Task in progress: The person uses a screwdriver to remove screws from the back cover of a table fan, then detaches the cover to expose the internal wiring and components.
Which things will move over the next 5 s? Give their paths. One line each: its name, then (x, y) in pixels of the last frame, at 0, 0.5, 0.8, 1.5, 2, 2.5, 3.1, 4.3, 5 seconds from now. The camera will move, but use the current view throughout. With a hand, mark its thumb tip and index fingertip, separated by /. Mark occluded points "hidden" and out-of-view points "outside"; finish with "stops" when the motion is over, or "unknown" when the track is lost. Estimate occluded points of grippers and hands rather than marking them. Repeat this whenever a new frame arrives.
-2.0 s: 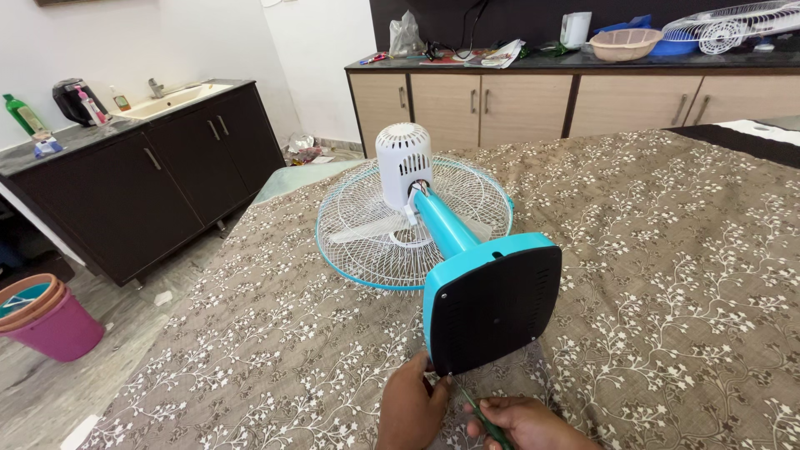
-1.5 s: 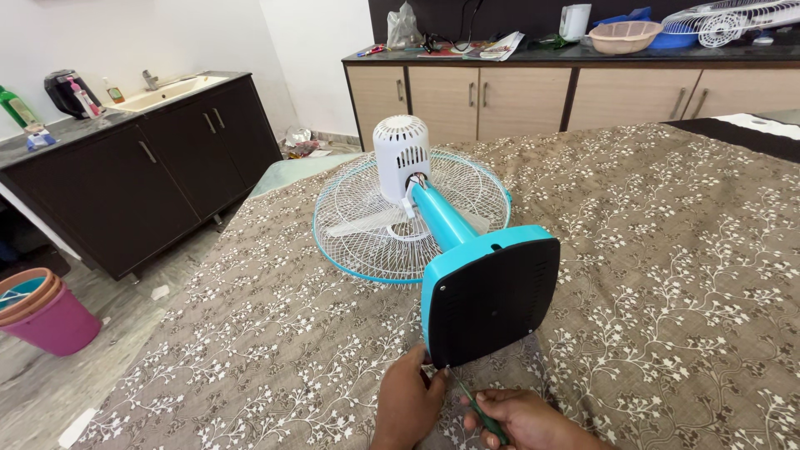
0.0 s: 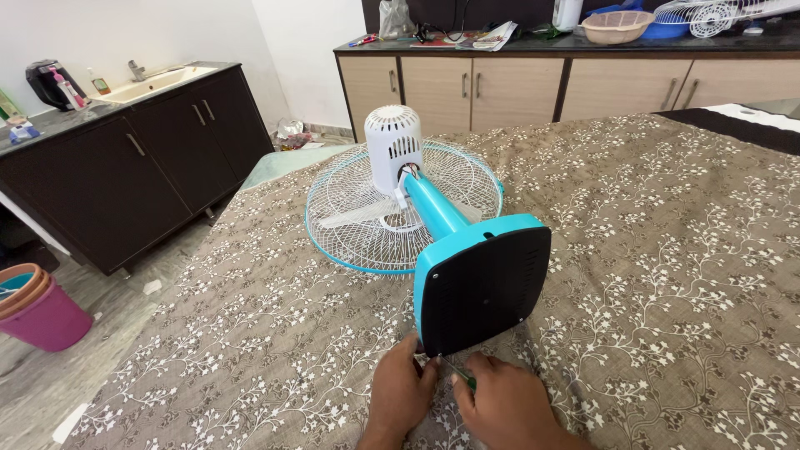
green screwdriver: (464, 376) (460, 371) (464, 374) (461, 366) (494, 363) (553, 342) (544, 342) (542, 332) (548, 342)
left hand: (438, 360)/(433, 345) (439, 359)/(433, 338) (439, 360)/(434, 343) (440, 359)/(432, 343) (442, 358)/(435, 345) (442, 357)/(432, 342) (448, 359)/(424, 332) (465, 338)/(451, 327) (459, 344)/(428, 325)
right hand: (462, 383)/(473, 374) (471, 386)/(464, 373) (467, 384)/(471, 365) (481, 384)/(472, 369) (499, 372)/(500, 375) (552, 346)/(551, 339) (550, 340)/(544, 356) (544, 335)/(546, 337) (540, 347)/(545, 340)

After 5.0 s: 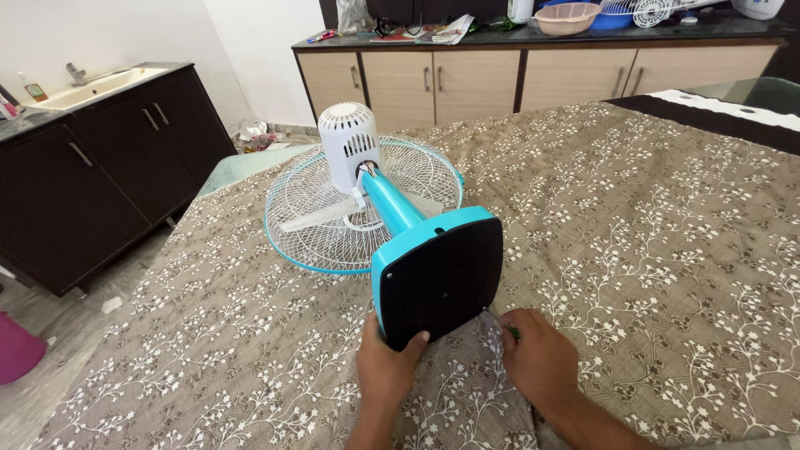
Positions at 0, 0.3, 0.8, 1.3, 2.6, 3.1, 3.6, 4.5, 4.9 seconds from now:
green screwdriver: (510, 329) (516, 332) (512, 333) (517, 341) (518, 336) (509, 344) (514, 345) (512, 337) (513, 327)
left hand: (425, 339)/(394, 323) (477, 359)/(465, 359) (497, 318)/(503, 327) (494, 320)/(502, 324) (505, 317)/(505, 329) (494, 322)/(502, 327) (500, 321)/(501, 328) (499, 318)/(503, 327) (504, 313)/(506, 327)
right hand: (503, 335)/(507, 328) (517, 335)/(518, 318) (511, 339)/(517, 324) (529, 341)/(510, 353) (524, 350)/(524, 338) (518, 339)/(511, 348) (513, 355)/(517, 340) (516, 331)/(511, 339) (521, 345)/(520, 341)

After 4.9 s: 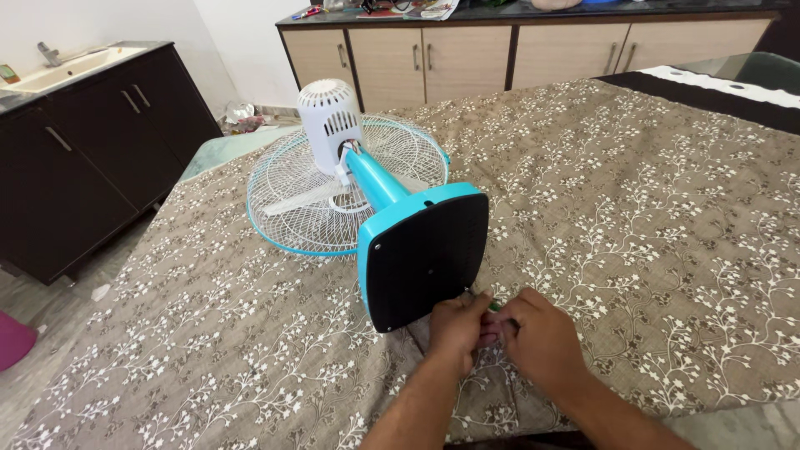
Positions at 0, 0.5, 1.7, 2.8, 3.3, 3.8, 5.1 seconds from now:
green screwdriver: (496, 307) (512, 304) (331, 313) hidden hidden (341, 311) (420, 374)
left hand: (487, 294)/(490, 308) (481, 295)/(490, 302) (384, 335)/(329, 299) (406, 327)/(376, 314) (407, 328)/(379, 311) (351, 311)/(342, 299) (385, 342)/(379, 323)
right hand: (503, 325)/(503, 321) (497, 306)/(499, 306) (463, 297)/(471, 295) (508, 293)/(513, 287) (498, 302)/(503, 300) (554, 289)/(571, 274) (424, 362)/(407, 370)

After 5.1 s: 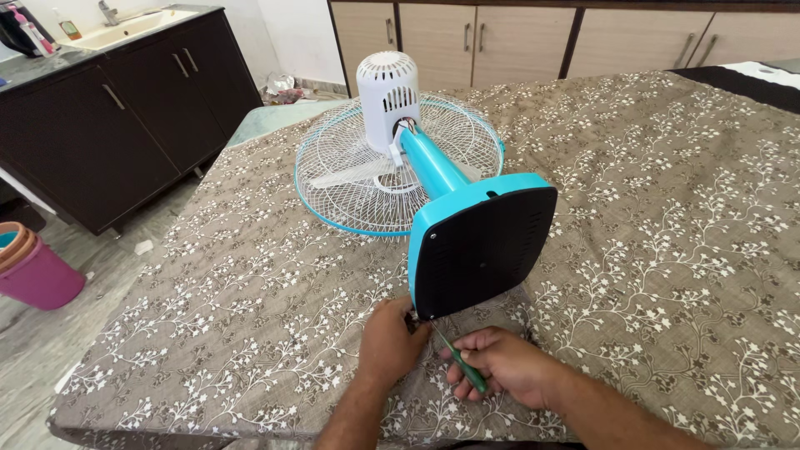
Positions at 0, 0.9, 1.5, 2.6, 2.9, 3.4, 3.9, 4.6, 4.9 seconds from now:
green screwdriver: (461, 363) (466, 356) (461, 341) (459, 335) (461, 336) (458, 348) (450, 336) (456, 346) (458, 340)
right hand: (466, 351)/(447, 357) (469, 351)/(448, 354) (454, 348)/(460, 334) (454, 338)/(460, 349) (460, 340)/(464, 335) (461, 338)/(443, 350) (452, 337)/(449, 337) (451, 326)/(446, 345) (457, 346)/(467, 340)

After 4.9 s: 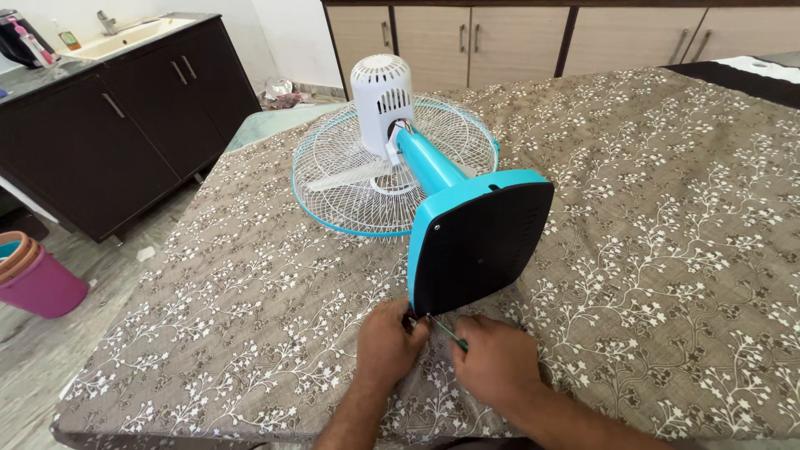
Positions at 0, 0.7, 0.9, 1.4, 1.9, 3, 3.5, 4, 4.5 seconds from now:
green screwdriver: (455, 337) (464, 325) (480, 315) (453, 312) (438, 314) (459, 368) (458, 365) (447, 368) (469, 354)
left hand: (425, 321)/(416, 315) (431, 325)/(422, 317) (431, 326)/(425, 316) (431, 326)/(424, 312) (426, 325)/(420, 316) (428, 328)/(423, 313) (429, 327)/(424, 316) (429, 327)/(424, 318) (421, 330)/(414, 285)
right hand: (454, 343)/(464, 337) (461, 334)/(469, 332) (473, 324)/(474, 310) (468, 323)/(462, 311) (459, 312)/(458, 312) (459, 355)/(447, 363) (463, 355)/(447, 362) (442, 355)/(444, 364) (462, 340)/(460, 350)

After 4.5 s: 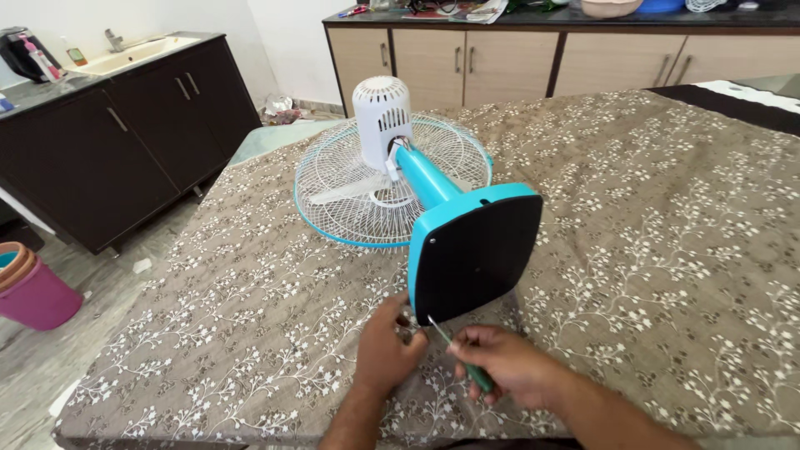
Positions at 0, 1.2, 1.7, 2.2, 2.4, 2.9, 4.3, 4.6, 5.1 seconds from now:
green screwdriver: (464, 357) (473, 282) (468, 280) (467, 275) (459, 268) (467, 278) (406, 271) (407, 274) (423, 334)
left hand: (418, 334)/(412, 291) (452, 254)/(427, 203) (457, 256)/(431, 205) (423, 248)/(428, 203) (428, 264)/(432, 208) (423, 248)/(414, 245) (425, 268)/(414, 277) (426, 271)/(416, 281) (401, 284)/(424, 284)
right hand: (458, 344)/(455, 354) (479, 269)/(455, 279) (460, 282)/(466, 273) (457, 279)/(464, 265) (461, 272)/(470, 270) (458, 282)/(475, 279) (533, 248)/(541, 216) (527, 251)/(535, 226) (530, 248)/(534, 247)

